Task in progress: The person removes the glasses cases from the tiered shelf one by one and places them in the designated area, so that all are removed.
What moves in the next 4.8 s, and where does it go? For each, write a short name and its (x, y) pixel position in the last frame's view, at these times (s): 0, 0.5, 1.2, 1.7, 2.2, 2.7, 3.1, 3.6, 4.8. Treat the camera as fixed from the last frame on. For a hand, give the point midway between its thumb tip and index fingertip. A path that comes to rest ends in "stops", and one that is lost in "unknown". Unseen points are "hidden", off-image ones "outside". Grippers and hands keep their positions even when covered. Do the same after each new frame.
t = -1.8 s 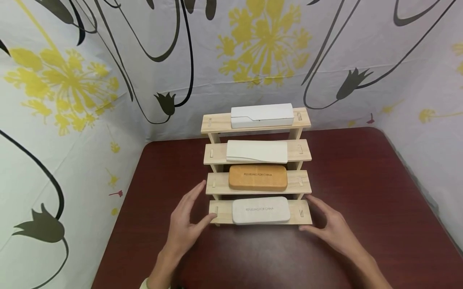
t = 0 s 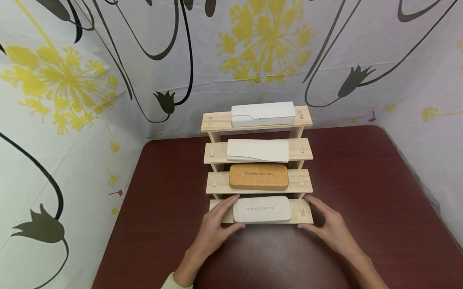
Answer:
white rounded glasses case: (262, 209) (262, 209) (261, 209) (262, 209) (261, 212) (259, 215) (256, 216) (248, 216) (209, 209)
left hand: (245, 210) (247, 211) (247, 211) (246, 212) (245, 213) (243, 217) (238, 217) (229, 219) (190, 214)

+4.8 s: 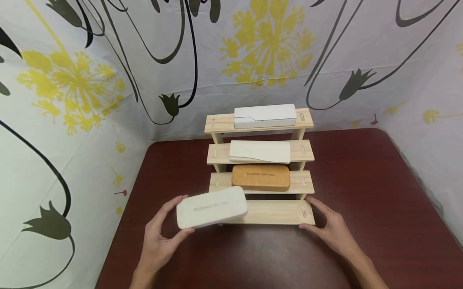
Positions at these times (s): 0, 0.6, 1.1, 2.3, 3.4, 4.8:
white rounded glasses case: (212, 207) (197, 201) (188, 194) (181, 184) (183, 177) (185, 165)
left hand: (193, 212) (178, 208) (169, 202) (167, 192) (172, 182) (174, 169)

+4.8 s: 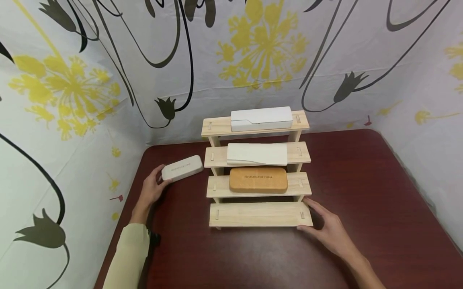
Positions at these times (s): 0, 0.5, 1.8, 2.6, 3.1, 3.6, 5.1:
left hand: (171, 172) (170, 169) (169, 166) (167, 166) (165, 166) (171, 165) (208, 176)

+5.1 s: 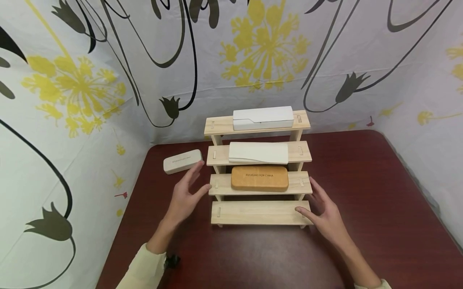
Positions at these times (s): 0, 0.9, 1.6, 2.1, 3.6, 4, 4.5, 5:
left hand: (210, 173) (217, 178) (223, 182) (227, 183) (239, 180) (240, 181) stops
right hand: (307, 193) (306, 188) (305, 186) (304, 184) stops

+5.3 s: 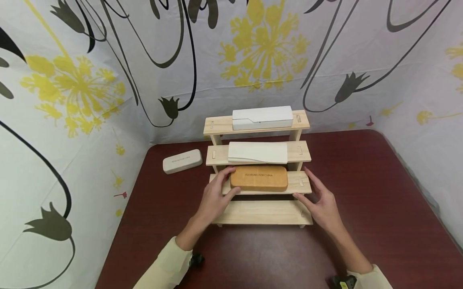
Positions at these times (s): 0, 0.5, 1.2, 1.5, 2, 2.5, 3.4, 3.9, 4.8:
tan glasses case: (259, 178) (259, 178) (259, 178) (259, 179) (259, 179) (260, 179) (255, 184) (250, 184) (239, 183)
left hand: (242, 179) (241, 179) (243, 178) (243, 178) (244, 178) (244, 179) (239, 184) (234, 183) (221, 184)

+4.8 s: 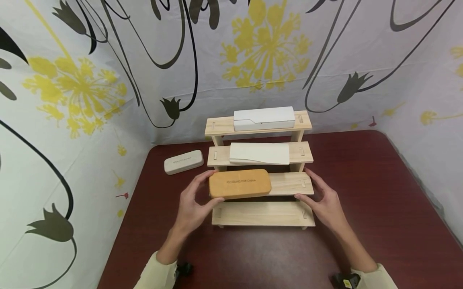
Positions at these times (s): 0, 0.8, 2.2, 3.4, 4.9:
tan glasses case: (240, 184) (223, 182) (199, 185) (189, 184) (184, 183)
left hand: (223, 185) (206, 185) (183, 190) (172, 189) (171, 187)

